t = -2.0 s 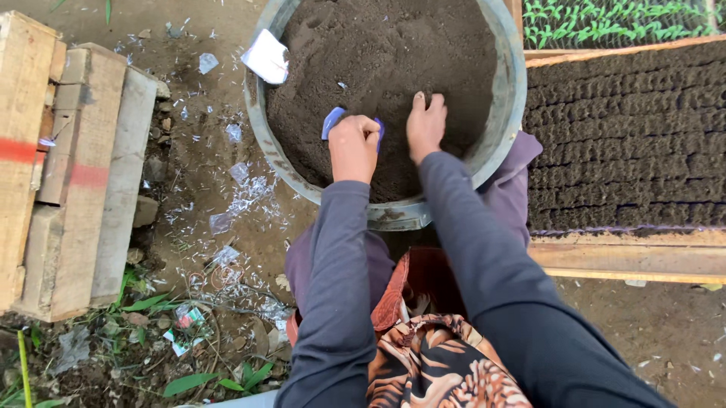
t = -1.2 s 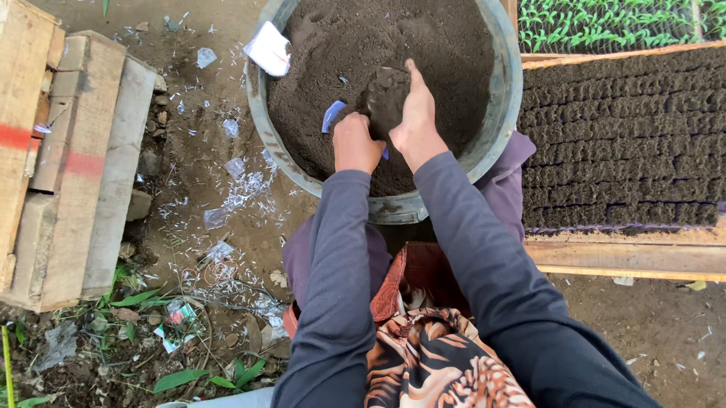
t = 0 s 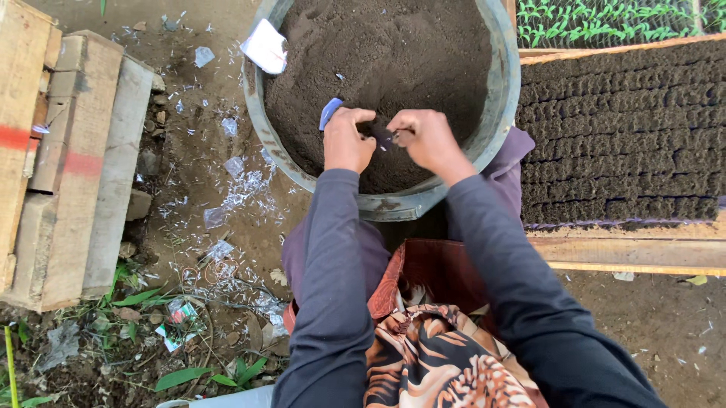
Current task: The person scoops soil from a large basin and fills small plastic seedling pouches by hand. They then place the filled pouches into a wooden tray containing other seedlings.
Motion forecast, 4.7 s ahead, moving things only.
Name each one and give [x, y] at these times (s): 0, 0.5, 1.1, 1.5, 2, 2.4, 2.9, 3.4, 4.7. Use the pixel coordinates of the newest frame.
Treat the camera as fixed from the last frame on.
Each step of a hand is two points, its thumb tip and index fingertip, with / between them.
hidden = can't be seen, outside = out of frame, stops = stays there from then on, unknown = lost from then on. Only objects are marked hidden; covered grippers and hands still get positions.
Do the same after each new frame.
small purple plastic seedling pouch: [381, 134] [420, 128] outside outside outside outside hidden hidden hidden
small purple plastic seedling pouch: hidden hidden [326, 110] [321, 111] [323, 111] [320, 114] [328, 112] [356, 111] [374, 142]
left hand: [368, 135]/[369, 113] [417, 151]/[413, 103] [325, 122]/[317, 103] [316, 120]/[317, 113] [322, 120]/[314, 124] [313, 123]/[310, 118] [314, 110]/[315, 110] [357, 97]/[360, 115] [370, 141]/[359, 138]
right hand: [400, 133]/[390, 131] [421, 149]/[420, 107] outside outside [687, 178]/[703, 167] [516, 138]/[501, 154] [526, 121]/[527, 127] [360, 116]/[361, 106] [398, 56]/[378, 66]

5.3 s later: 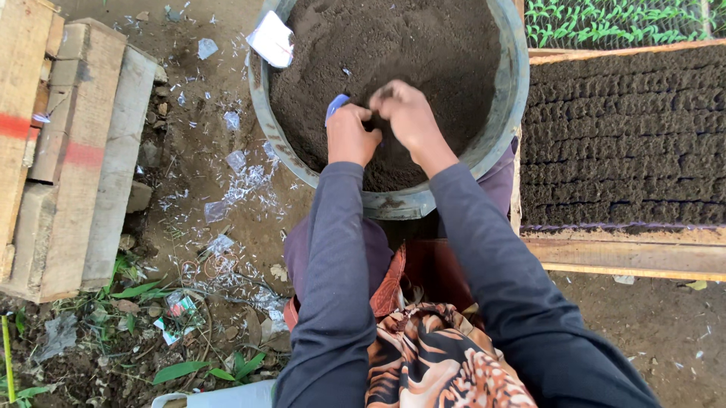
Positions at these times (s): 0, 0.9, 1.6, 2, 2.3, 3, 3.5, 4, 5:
small purple plastic seedling pouch: [373, 127] [392, 112] [376, 117] [382, 118] [385, 121] [409, 121] outside outside hidden
left hand: [376, 132]/[369, 113] [394, 144]/[391, 124] [387, 106]/[390, 104] [395, 135]/[393, 117] [393, 137]/[389, 123] [414, 137]/[398, 79] [374, 118]/[372, 98] [332, 111]/[324, 98] [323, 119]/[318, 119]
right hand: [379, 104]/[368, 101] [419, 110]/[406, 107] [389, 151]/[393, 143] [404, 112]/[402, 104] [407, 111]/[390, 97] [418, 134]/[406, 110] [725, 192]/outside outside [423, 120]/[419, 107]

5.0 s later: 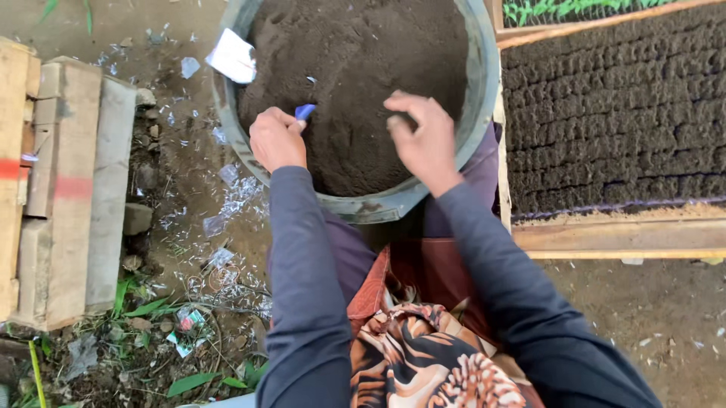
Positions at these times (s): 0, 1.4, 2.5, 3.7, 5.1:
small purple plastic seedling pouch: [304, 112] [356, 115] [343, 125] [354, 130] [586, 115]
left hand: [300, 126]/[293, 126] [354, 111]/[346, 114] [339, 121]/[340, 117] [347, 136]/[343, 119] [369, 124]/[365, 96]
right hand: [392, 118]/[385, 106] [366, 112]/[366, 102] [392, 50]/[373, 54] [367, 133]/[358, 126] [582, 125]/[598, 105]

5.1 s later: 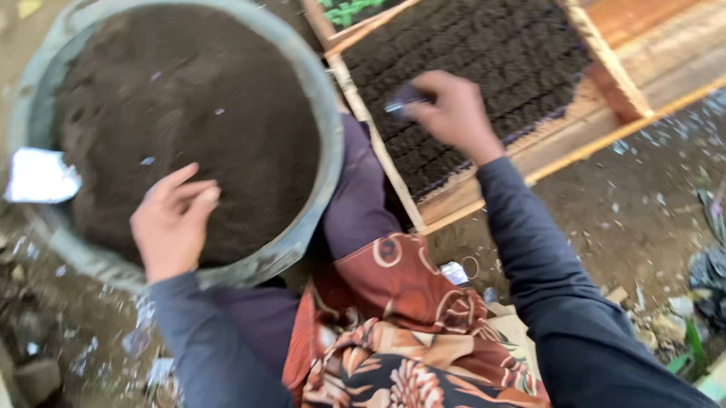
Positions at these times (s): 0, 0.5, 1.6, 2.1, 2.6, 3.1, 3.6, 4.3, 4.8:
small purple plastic seedling pouch: [407, 99] [584, 92] hidden hidden hidden hidden hidden hidden hidden
small purple plastic seedling pouch: hidden hidden [163, 200] [157, 202] [201, 185] [198, 184] [195, 190] [196, 181] [188, 193]
left hand: [214, 191]/[196, 167] [180, 202]/[166, 186] [162, 213]/[160, 208] [149, 210]/[146, 206] [188, 187]/[192, 187] [183, 188]/[182, 185] [199, 183]/[196, 187] [178, 191]/[164, 194] [176, 199]/[167, 192]
right hand: [408, 108]/[411, 86] [584, 91]/[596, 85] [279, 150]/[251, 144] [194, 185]/[183, 162] [194, 178]/[203, 192] [238, 138]/[219, 158] [194, 182]/[192, 181] [257, 145]/[255, 139] [242, 147]/[254, 140]

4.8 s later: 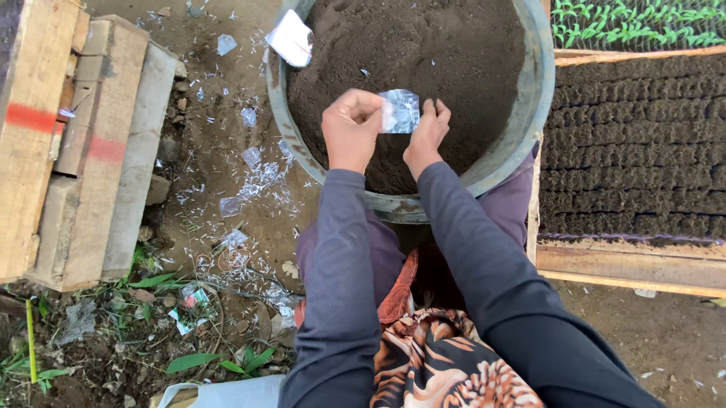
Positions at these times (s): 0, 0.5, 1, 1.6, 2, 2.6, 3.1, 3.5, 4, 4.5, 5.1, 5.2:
small purple plastic seedling pouch: [397, 111] [394, 118] [401, 136] [398, 126] [408, 108] [407, 104] [396, 109] [394, 107] [397, 119] [404, 114] [490, 116] [577, 123]
left hand: [383, 110]/[385, 100] [390, 121]/[386, 109] [396, 135]/[379, 134] [397, 124]/[395, 107] [408, 120]/[397, 90] [411, 130]/[403, 97] [408, 101]/[409, 103] [415, 118]/[411, 93] [408, 133]/[405, 113] [420, 131]/[419, 103] [437, 135]/[441, 90] [415, 121]/[416, 85]
right hand: [431, 100]/[438, 101] [445, 62]/[425, 62] [429, 40]/[423, 42] [406, 138]/[396, 126] [425, 120]/[421, 111] [420, 105]/[424, 105] [383, 151]/[397, 120] [408, 141]/[413, 129] [426, 106]/[407, 93] [429, 118]/[412, 104] [481, 127]/[486, 100] [562, 133]/[576, 101]

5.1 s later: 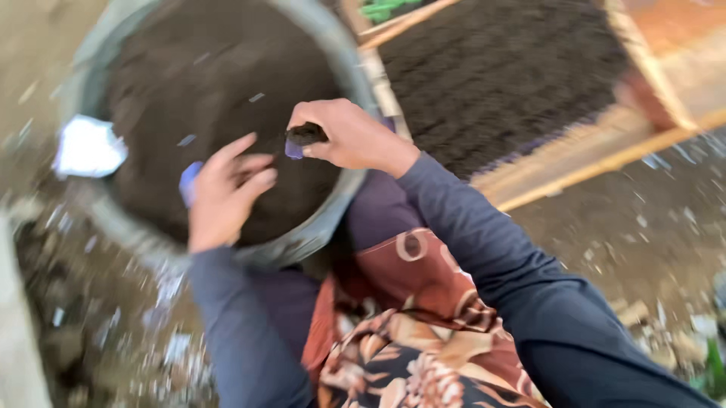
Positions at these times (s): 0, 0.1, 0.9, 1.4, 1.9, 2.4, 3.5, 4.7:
small purple plastic seedling pouch: [304, 139] [377, 110] [627, 94] hidden hidden hidden hidden hidden
small purple plastic seedling pouch: hidden hidden [182, 186] [181, 186] [210, 166] [240, 166] [242, 160] [242, 175]
left hand: [272, 177]/[252, 137] [250, 171]/[230, 141] [182, 200]/[176, 190] [183, 192]/[176, 203] [202, 177]/[191, 170] [233, 167]/[231, 163] [230, 158]/[230, 163] [239, 179]/[230, 169]
right hand: [303, 153]/[291, 128] [372, 124]/[364, 93] [626, 103]/[632, 92] [558, 84]/[557, 75] [261, 130]/[248, 127] [256, 132]/[249, 157] [254, 140]/[257, 141] [268, 103]/[251, 112]

